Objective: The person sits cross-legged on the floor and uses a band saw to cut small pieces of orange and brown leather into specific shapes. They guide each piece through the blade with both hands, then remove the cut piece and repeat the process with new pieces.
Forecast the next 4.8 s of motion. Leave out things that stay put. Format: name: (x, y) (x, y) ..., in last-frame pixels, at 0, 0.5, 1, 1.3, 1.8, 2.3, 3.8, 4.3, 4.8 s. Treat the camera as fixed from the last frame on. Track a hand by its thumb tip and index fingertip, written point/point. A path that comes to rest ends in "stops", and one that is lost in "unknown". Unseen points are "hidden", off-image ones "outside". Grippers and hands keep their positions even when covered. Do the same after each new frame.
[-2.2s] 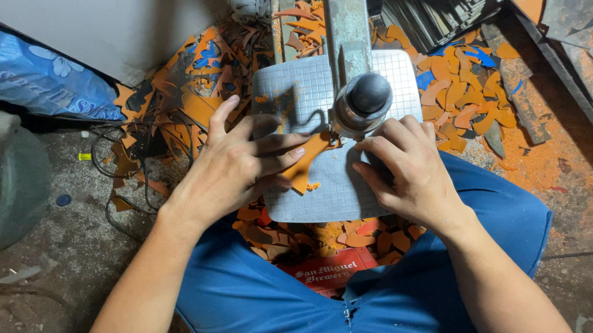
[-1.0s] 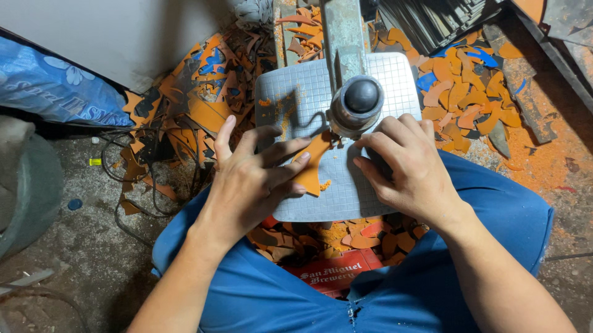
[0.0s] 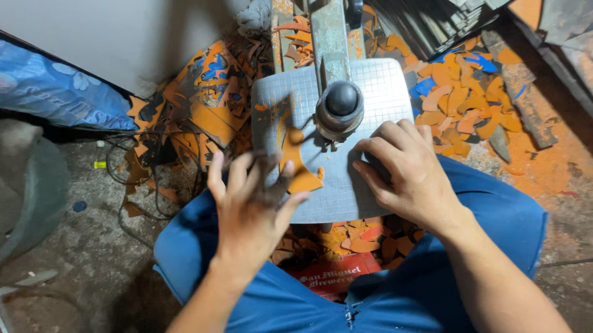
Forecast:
curved orange leather piece: (296, 168) (307, 177) (315, 166) (314, 164) (312, 160) (312, 159) (312, 154) stops
left hand: (309, 197)/(292, 167) (316, 203)/(306, 168) (309, 181)/(306, 158) (309, 180)/(309, 154) (308, 175)/(308, 145) (305, 172)/(307, 143) (302, 164)/(303, 137) stops
right hand: (356, 168)/(357, 153) (340, 193)/(342, 177) (342, 185)/(343, 167) (335, 178)/(342, 166) (333, 174)/(343, 167) (334, 175)/(346, 151) (330, 167)/(354, 139) stops

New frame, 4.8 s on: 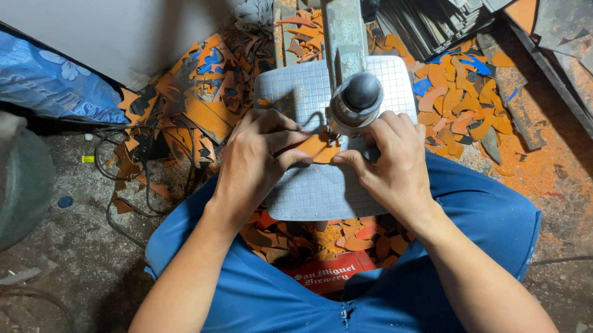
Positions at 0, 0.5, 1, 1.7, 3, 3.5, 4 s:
curved orange leather piece: (315, 147) (312, 145) (313, 143) (312, 140) (309, 135) stops
left hand: (309, 158)/(305, 135) (310, 157)/(303, 130) (311, 155)/(303, 128) (310, 151)/(301, 124) (311, 147)/(301, 118) stops
right hand: (335, 160)/(359, 134) (357, 163)/(362, 138) (358, 162)/(362, 139) (358, 161)/(360, 139) stops

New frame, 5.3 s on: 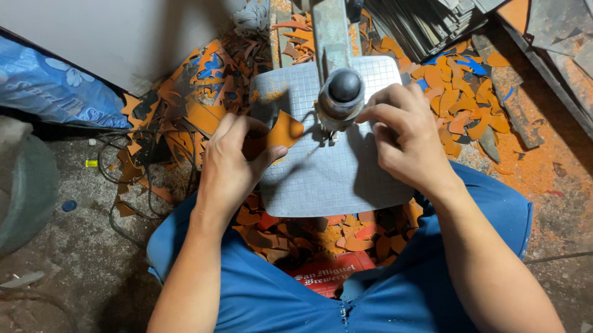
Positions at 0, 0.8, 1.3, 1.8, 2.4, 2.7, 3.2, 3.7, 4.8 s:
curved orange leather piece: (277, 134) (277, 108) (314, 197) (467, 63) hidden hidden hidden hidden hidden
brown leather piece: hidden hidden hidden hidden hidden hidden hidden (333, 195) (341, 169)
left hand: (286, 152)/(263, 128) (283, 123)/(268, 103) (306, 201)/(307, 191) (306, 266)/(307, 244) (336, 221)/(331, 213) (337, 212)/(333, 204) (355, 258)/(356, 248) (340, 196)/(314, 169) (325, 176)/(315, 156)
right hand: (381, 128)/(361, 122) (370, 137)/(359, 125) (375, 158)/(368, 141) (494, 97)/(501, 86) (361, 227)/(361, 226) (357, 227)/(353, 223) (360, 217)/(351, 213) (363, 188)/(359, 181) (352, 194)/(366, 172)

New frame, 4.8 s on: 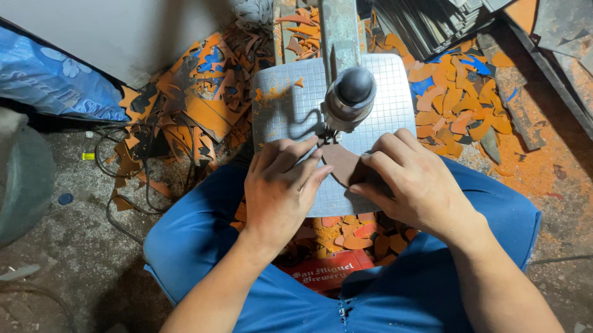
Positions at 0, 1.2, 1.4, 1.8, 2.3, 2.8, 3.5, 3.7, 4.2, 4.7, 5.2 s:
brown leather piece: (344, 166) (342, 163) (341, 162) (340, 161) (339, 162) (338, 161) (335, 158) (334, 157) (332, 155) stops
left hand: (328, 172)/(319, 151) (337, 184)/(322, 146) (336, 183)/(323, 146) (335, 182)/(321, 146) (335, 182)/(321, 144) (330, 179)/(317, 143) (327, 176)/(318, 140) (324, 173)/(320, 136) (322, 170)/(319, 134) (321, 169)/(320, 130) (312, 162)/(321, 130)
right hand: (355, 191)/(370, 169) (351, 187)/(366, 165) (348, 186)/(365, 164) (346, 185)/(365, 163) (343, 185)/(362, 162) (338, 184)/(359, 162) (333, 181)/(356, 162) (331, 180)/(355, 162) (328, 177)/(356, 161) (326, 177)/(363, 135) (321, 174)/(365, 125)

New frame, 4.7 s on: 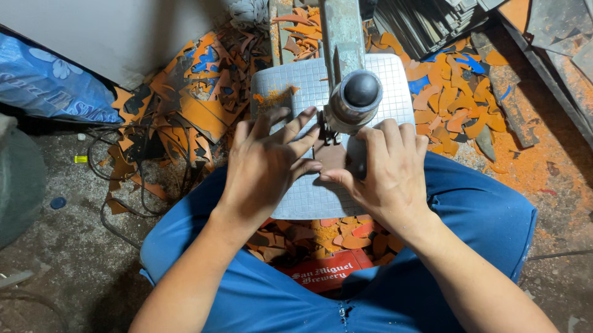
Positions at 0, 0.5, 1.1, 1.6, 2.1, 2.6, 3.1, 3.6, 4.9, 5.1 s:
brown leather piece: (329, 153) (328, 151) (324, 148) (322, 145) (318, 141) (317, 141) (321, 144) (319, 141) (315, 134) (314, 131)
left hand: (318, 168)/(317, 129) (309, 161)/(318, 129) (313, 158)/(317, 122) (312, 155)/(317, 119) (307, 150)/(318, 117) (303, 159)/(314, 133) (321, 161)/(316, 132) (323, 159)/(318, 133) (319, 150)/(313, 114) (318, 148)/(310, 111)
right hand: (323, 176)/(360, 134) (318, 174)/(362, 124) (315, 170)/(358, 118) (312, 169)/(351, 116) (308, 168)/(332, 114) (315, 163)/(333, 118) (341, 172)/(358, 132) (338, 170)/(353, 130) (340, 164)/(351, 125) (339, 164)/(351, 124)

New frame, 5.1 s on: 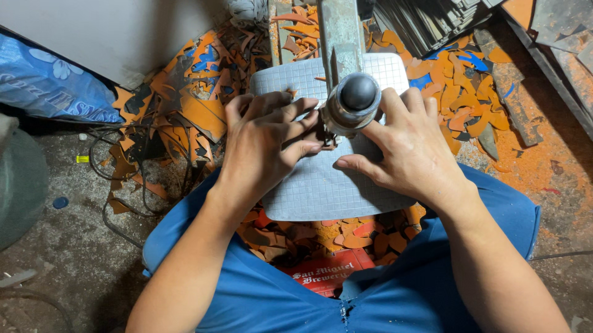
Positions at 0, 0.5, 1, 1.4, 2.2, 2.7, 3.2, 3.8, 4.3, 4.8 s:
brown leather piece: (314, 132) (312, 125) (311, 120) (312, 101) hidden hidden hidden hidden hidden hidden
red-orange leather piece: hidden hidden hidden hidden hidden hidden hidden (337, 190) (343, 175) (344, 170)
left hand: (319, 149)/(311, 112) (317, 149)/(314, 119) (314, 144)/(312, 122) (309, 112)/(314, 90) (290, 201)/(290, 172) (326, 244)/(322, 240) (334, 242)/(329, 235) (334, 196)/(325, 173) (323, 186)/(317, 172) (335, 198)/(323, 158)
right hand: (340, 165)/(352, 125) (341, 162)/(354, 126) (343, 161)/(360, 128) (342, 153)/(362, 117) (457, 99)/(485, 62) (402, 127)/(419, 132) (387, 134)/(406, 137) (370, 185)/(362, 170) (361, 197)/(361, 167) (355, 194)/(362, 170)

